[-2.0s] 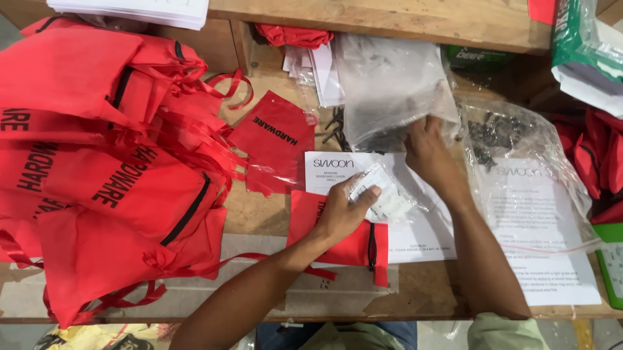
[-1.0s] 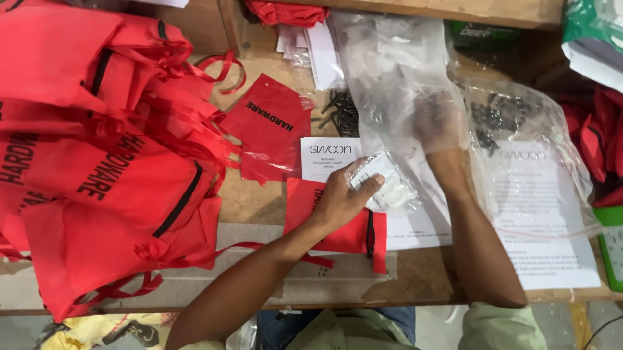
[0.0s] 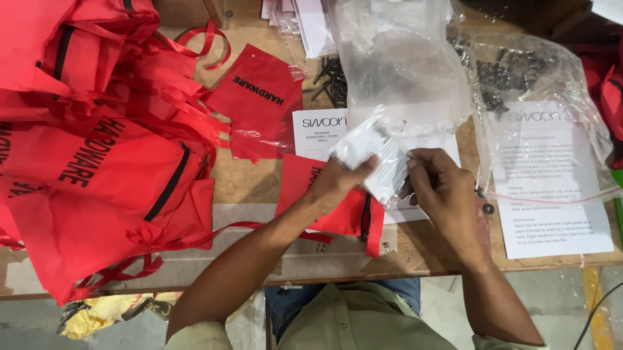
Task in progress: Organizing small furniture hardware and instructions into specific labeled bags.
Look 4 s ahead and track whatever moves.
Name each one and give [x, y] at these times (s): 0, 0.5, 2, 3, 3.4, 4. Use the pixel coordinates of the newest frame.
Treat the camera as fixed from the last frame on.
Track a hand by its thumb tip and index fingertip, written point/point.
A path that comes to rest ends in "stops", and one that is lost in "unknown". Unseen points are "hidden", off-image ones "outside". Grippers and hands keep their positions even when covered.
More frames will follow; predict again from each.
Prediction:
clear hardware packet with printed leaflet: [386, 165] [396, 156] [396, 216] [384, 201] [376, 201] hidden
red HARDWARE zip pouch: [329, 201] [329, 201] [333, 187] [324, 188] [313, 189] [327, 189]
left hand: [368, 155]/[376, 148] [390, 170]/[393, 158] [370, 218]/[376, 202] [376, 236]/[371, 196] [363, 209]/[362, 195] [379, 204]/[385, 190]
right hand: [412, 164]/[411, 157] [411, 188]/[416, 164] [401, 220]/[392, 214] [382, 205]/[377, 200] [380, 212]/[370, 206] [374, 218]/[373, 205]

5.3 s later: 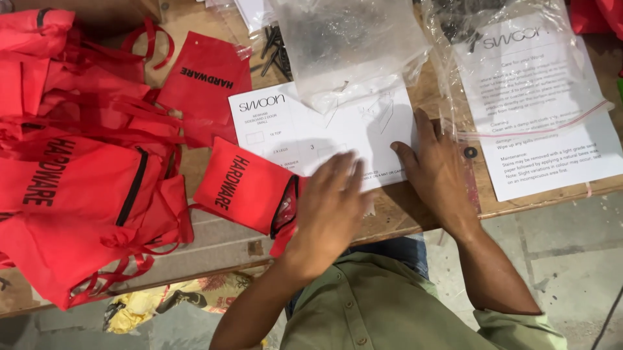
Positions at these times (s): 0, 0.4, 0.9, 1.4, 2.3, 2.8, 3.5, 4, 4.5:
white assembly instruction sheet: [321, 134] [321, 134] [321, 133] [416, 137] [414, 108] [389, 96] [437, 213] [300, 99] [334, 58]
white care instruction sheet: [535, 102] [535, 102] [535, 102] [535, 102] [567, 101] [545, 103] [473, 108] [350, 37] [295, 3]
left hand: [368, 191]/[353, 162] [394, 184]/[383, 147] [374, 166]/[368, 161] [374, 200]/[380, 182] [383, 164]/[378, 143] [361, 158]/[355, 144] [388, 172]/[381, 145] [219, 90]/[201, 92] [191, 99]/[46, 62]
right hand: [395, 146]/[419, 111] [405, 149]/[410, 111] [402, 169]/[409, 124] [426, 187]/[431, 165] [512, 185]/[517, 175] unknown

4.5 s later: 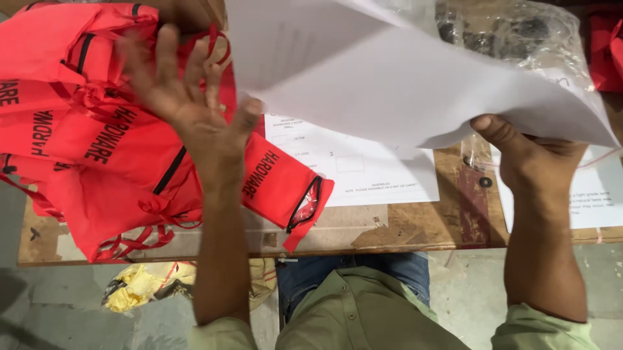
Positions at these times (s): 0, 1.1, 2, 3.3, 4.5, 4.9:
white assembly instruction sheet: [399, 87] [376, 111] [378, 109] [365, 156] [345, 73] [358, 83]
left hand: [268, 102]/[178, 53] [286, 132]/[276, 107] [257, 118]/[267, 112] [376, 101]/[383, 88] [301, 50]/[299, 18] [317, 46]/[310, 6]
right hand: [486, 121]/[503, 104] [451, 133]/[475, 102] [460, 126]/[480, 112] [386, 113]/[389, 108] [403, 37]/outside [419, 29]/[422, 16]

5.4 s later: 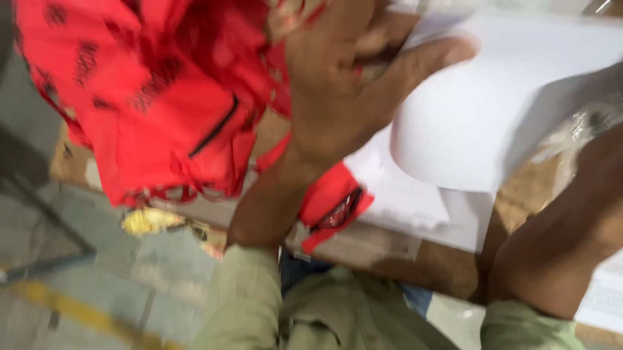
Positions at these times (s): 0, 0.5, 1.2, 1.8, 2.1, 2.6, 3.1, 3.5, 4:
white assembly instruction sheet: [496, 102] [503, 144] [579, 129] [568, 127] [541, 42] [554, 43] [538, 76] [517, 109] [514, 120]
left hand: [453, 44]/[437, 3] [457, 107]/[472, 54] [480, 122]/[504, 81] [494, 127]/[497, 90] [420, 58]/[390, 80] [392, 67]/[453, 33] [448, 87]/[482, 69] [454, 107]/[527, 25] [494, 105]/[521, 41]
right hand: [553, 156]/[560, 150] [510, 153]/[514, 144] outside outside [600, 55]/outside outside [586, 93]/[615, 54] [586, 55]/outside [559, 70]/[593, 23]

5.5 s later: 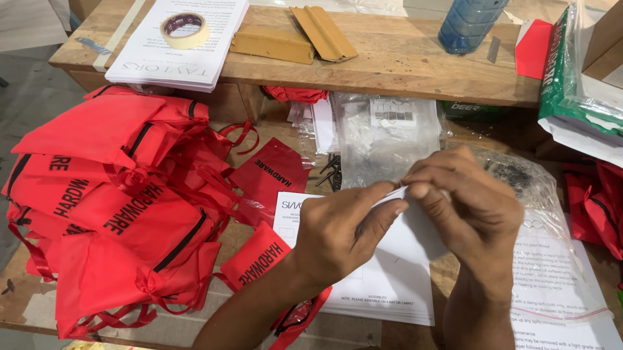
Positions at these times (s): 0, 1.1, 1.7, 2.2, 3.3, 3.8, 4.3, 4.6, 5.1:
red HARDWARE zip pouch: [268, 270] [268, 270] [268, 270] [268, 270] [268, 270] [279, 258] [277, 260] [279, 257] [297, 257]
white assembly instruction sheet: [414, 216] [429, 209] [388, 227] [498, 202] [457, 148] [419, 202] [392, 242] [379, 261] [338, 305]
left hand: [398, 204]/[388, 184] [397, 210]/[399, 187] [381, 212]/[382, 201] [382, 224]/[369, 228] [366, 202]/[366, 166] [312, 285]/[304, 257] [287, 285]/[289, 268] [295, 269]/[295, 253] [318, 262]/[317, 252]
right hand: [415, 186]/[414, 179] [484, 167]/[484, 180] [400, 216]/[398, 201] [484, 216]/[490, 196] [466, 163]/[457, 178] unknown

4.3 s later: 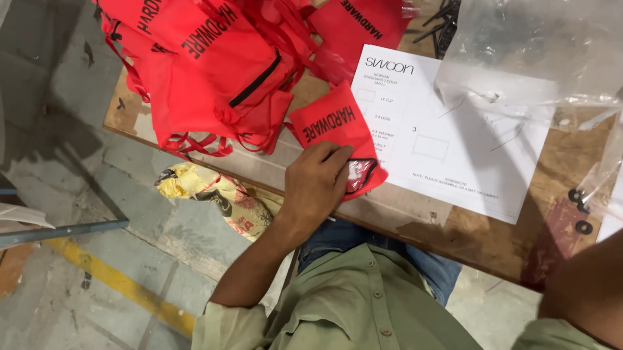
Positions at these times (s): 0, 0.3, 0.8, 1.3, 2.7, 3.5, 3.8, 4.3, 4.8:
red HARDWARE zip pouch: [337, 136] [338, 132] [359, 134] [361, 130] [359, 142] [344, 123] [350, 136] [348, 138] [349, 143]
white assembly instruction sheet: [493, 129] [463, 153] [398, 194] [395, 199] [407, 168] [383, 163] [375, 177] [374, 175] [369, 180]
left hand: [344, 166]/[349, 148] [355, 150]/[358, 132] [384, 145]/[385, 132] [381, 157]/[392, 142] [387, 179]/[399, 162] [384, 189]/[391, 147] [364, 174]/[378, 138] [355, 188]/[383, 147] [356, 192]/[375, 134]

